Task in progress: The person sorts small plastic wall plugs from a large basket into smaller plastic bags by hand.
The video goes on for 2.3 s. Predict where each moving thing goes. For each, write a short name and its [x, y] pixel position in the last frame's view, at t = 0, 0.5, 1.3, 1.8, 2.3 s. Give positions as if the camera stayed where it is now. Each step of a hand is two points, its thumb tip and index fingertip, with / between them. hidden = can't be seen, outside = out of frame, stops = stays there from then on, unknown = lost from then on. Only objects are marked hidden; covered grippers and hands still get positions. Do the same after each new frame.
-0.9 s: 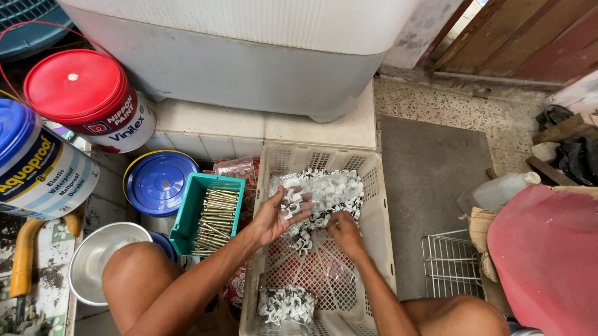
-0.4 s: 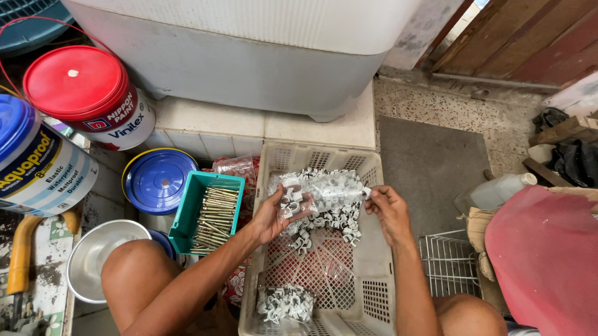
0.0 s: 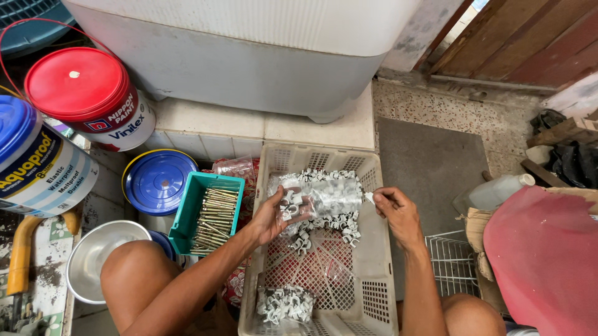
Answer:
clear plastic bag of white clips: [318, 200] [320, 211] [313, 209] [312, 215] [314, 215]
small white plastic clip: [369, 197] [355, 205] hidden hidden hidden
left hand: [278, 183]/[299, 188] [287, 188]/[308, 194] [295, 191]/[305, 194] [300, 197]/[306, 200] [302, 198]/[312, 201]
right hand: [376, 196]/[375, 195] [364, 201]/[347, 207] [338, 219]/[331, 216] [326, 230]/[326, 223] [334, 224]/[332, 215]

